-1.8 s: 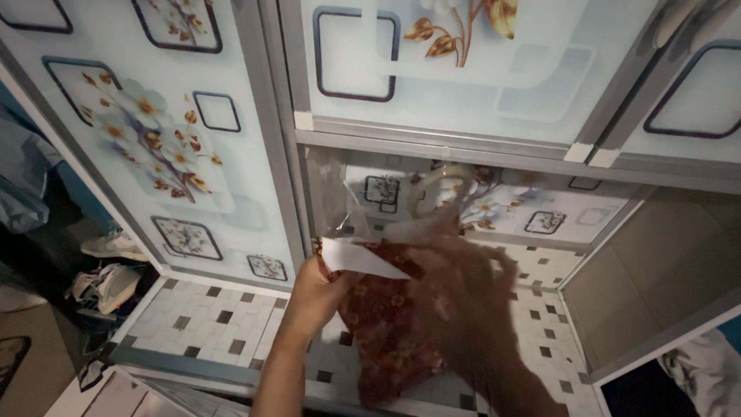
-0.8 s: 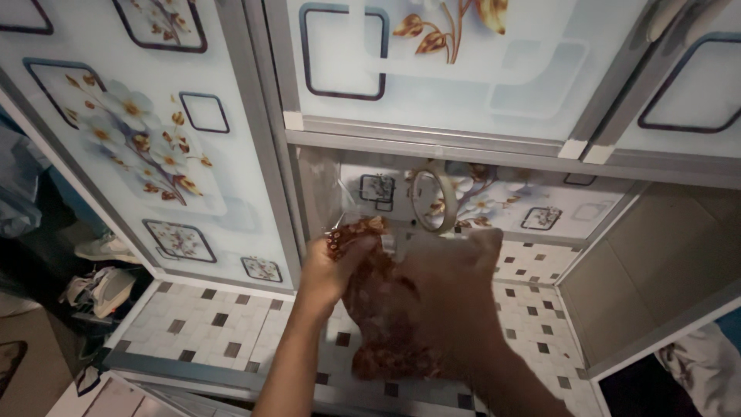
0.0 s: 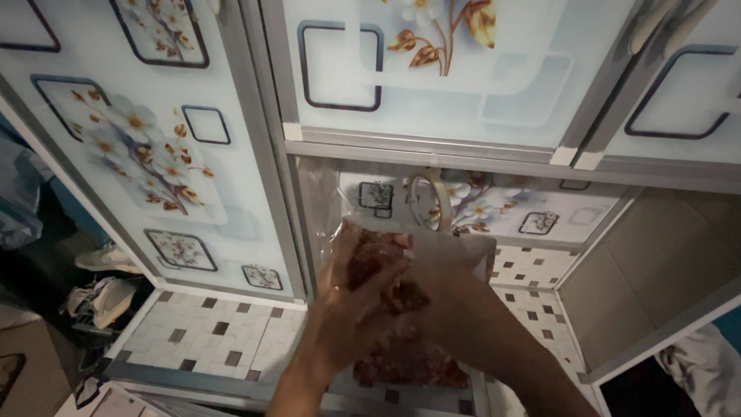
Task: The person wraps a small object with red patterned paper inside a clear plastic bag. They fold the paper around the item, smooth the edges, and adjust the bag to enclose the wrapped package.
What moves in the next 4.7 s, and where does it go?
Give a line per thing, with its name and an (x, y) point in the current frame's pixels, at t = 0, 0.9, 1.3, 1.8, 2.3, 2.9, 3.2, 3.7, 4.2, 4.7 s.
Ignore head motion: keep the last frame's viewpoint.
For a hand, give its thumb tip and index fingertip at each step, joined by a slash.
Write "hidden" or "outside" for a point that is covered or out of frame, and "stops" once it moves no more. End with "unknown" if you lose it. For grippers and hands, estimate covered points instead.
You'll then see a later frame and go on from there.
red floral patterned wrapping bag: (408, 303) (412, 315) (411, 311) (407, 318) (406, 314) (394, 311) (396, 318) (402, 289) (383, 300) (380, 305)
left hand: (405, 310)/(405, 267) (406, 313)/(390, 306) (406, 301)/(392, 297) (396, 304)/(385, 287) (386, 299)/(333, 228) (373, 275)/(340, 231) (378, 265)/(372, 253) (373, 273)/(346, 236) (393, 324)/(383, 272) (365, 308)/(363, 270)
right hand: (395, 321)/(394, 293) (463, 266)/(458, 261) (483, 279)/(480, 264) (468, 276)/(462, 266) (471, 272)/(460, 269) (429, 295)/(431, 240) (396, 286)/(408, 247) (413, 267)/(402, 253) (385, 313)/(390, 299) (398, 315)/(381, 290)

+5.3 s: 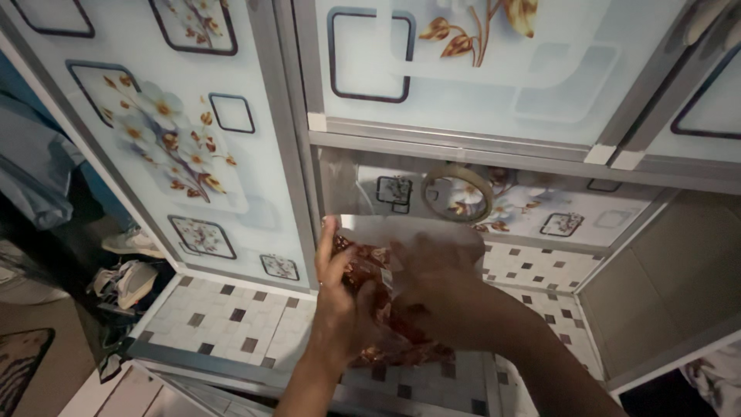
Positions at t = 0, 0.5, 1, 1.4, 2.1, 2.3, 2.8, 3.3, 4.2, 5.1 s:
left hand: (379, 277)/(374, 247) (402, 322)/(408, 272) (400, 321)/(418, 242) (396, 297)/(390, 266) (357, 271)/(387, 248) (352, 259)/(372, 267) (358, 267)/(357, 246) (356, 267)/(352, 250) (360, 256)/(363, 258) (373, 284)/(401, 253)
right hand: (402, 331)/(396, 320) (417, 316)/(422, 309) (427, 318)/(424, 317) (407, 300)/(397, 289) (402, 280)/(401, 270) (409, 272)/(402, 274) (419, 270)/(394, 259) (415, 272)/(409, 271) (429, 277)/(415, 269) (445, 310)/(443, 290)

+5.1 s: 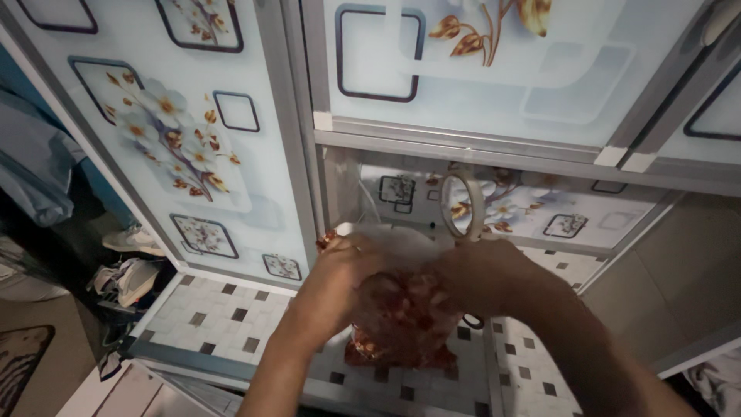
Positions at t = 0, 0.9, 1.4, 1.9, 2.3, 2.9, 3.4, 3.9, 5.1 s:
red floral patterned wrapping bag: (401, 301) (406, 309) (411, 309) (410, 310) (407, 304) (402, 315) (403, 313) (407, 311) (402, 321)
left hand: (376, 287)/(404, 255) (376, 283)/(380, 263) (359, 274)/(373, 225) (350, 262)/(375, 239) (356, 266)/(339, 208) (326, 270)/(355, 263) (337, 268)/(360, 267) (359, 263)/(381, 258) (373, 273)/(370, 264)
right hand: (447, 313)/(445, 292) (449, 291)/(436, 285) (444, 292)/(445, 236) (461, 281)/(471, 278) (458, 288)/(457, 288) (493, 251)/(462, 263) (509, 245)/(476, 287) (426, 278)/(427, 241) (408, 274)/(393, 261)

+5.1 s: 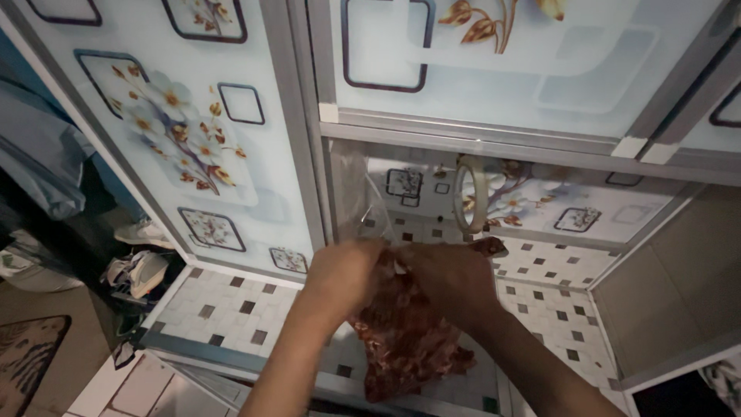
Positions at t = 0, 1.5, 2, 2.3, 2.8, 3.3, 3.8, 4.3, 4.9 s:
left hand: (381, 267)/(379, 258) (388, 261)/(393, 247) (376, 258)/(388, 252) (382, 266)/(387, 240) (374, 269)/(408, 253) (365, 271)/(400, 251) (370, 260)/(408, 245) (389, 256)/(400, 245) (388, 267)/(400, 251)
right hand: (417, 268)/(402, 255) (447, 264)/(423, 235) (478, 293)/(443, 255) (496, 271)/(447, 242) (461, 291)/(439, 259) (469, 268)/(457, 241) (450, 269)/(447, 250) (469, 274)/(456, 269) (482, 274)/(466, 266)

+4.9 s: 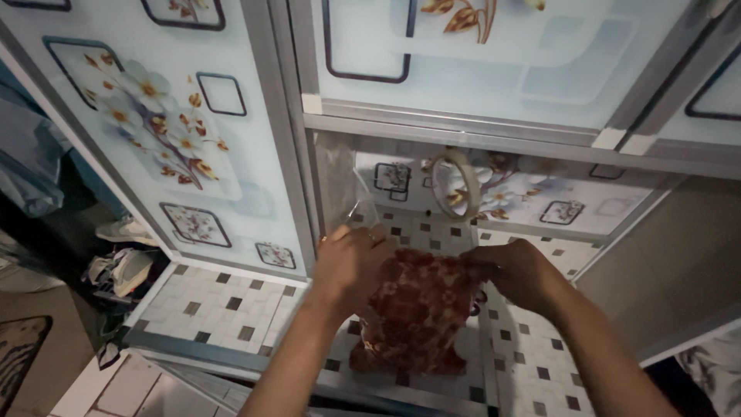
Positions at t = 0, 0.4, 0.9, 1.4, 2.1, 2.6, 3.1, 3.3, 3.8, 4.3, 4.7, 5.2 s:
left hand: (378, 259)/(391, 243) (391, 272)/(399, 260) (356, 264)/(365, 256) (354, 267)/(366, 254) (387, 263)/(374, 261) (380, 268)/(378, 267) (369, 258)/(372, 257) (369, 257)/(374, 255) (364, 264)/(375, 253) (376, 278)/(377, 248) (373, 272)/(383, 251) (365, 275)/(383, 246)
right hand: (472, 266)/(457, 258) (432, 280)/(410, 258) (421, 277)/(401, 255) (400, 285)/(382, 234) (417, 274)/(388, 237) (408, 283)/(402, 251) (473, 267)/(438, 240) (470, 274)/(439, 241) (453, 265)/(442, 249) (458, 262)/(445, 247) (436, 267)/(420, 235) (440, 268)/(428, 252)

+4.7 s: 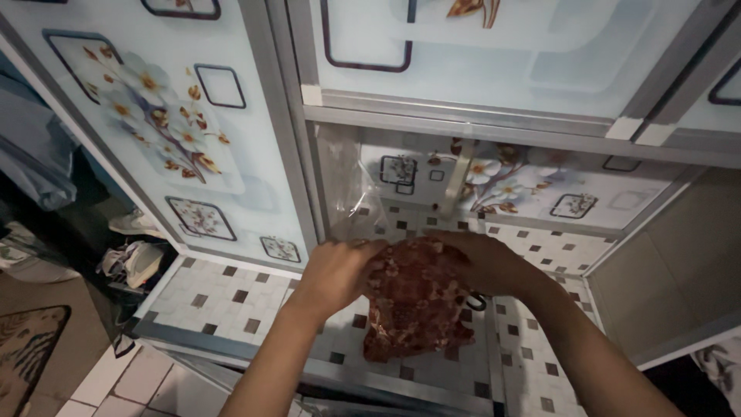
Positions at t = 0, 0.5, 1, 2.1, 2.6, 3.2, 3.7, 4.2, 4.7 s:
red floral patterned wrapping bag: (417, 295) (418, 299) (421, 301) (417, 300) (417, 299) (412, 264) (414, 259) (413, 260) (405, 259)
left hand: (374, 268)/(385, 246) (366, 271)/(384, 241) (385, 278)/(378, 277) (409, 293)/(404, 251) (407, 286)/(414, 250) (389, 279)/(420, 252) (420, 291)/(421, 234) (400, 275)/(392, 265) (372, 231)/(369, 218)
right hand: (439, 262)/(423, 230) (443, 263)/(431, 247) (439, 267)/(431, 243) (444, 279)/(420, 253) (461, 247)/(460, 253) (461, 250)/(460, 248) (441, 232)/(458, 235) (430, 232)/(436, 221) (428, 231)/(446, 229)

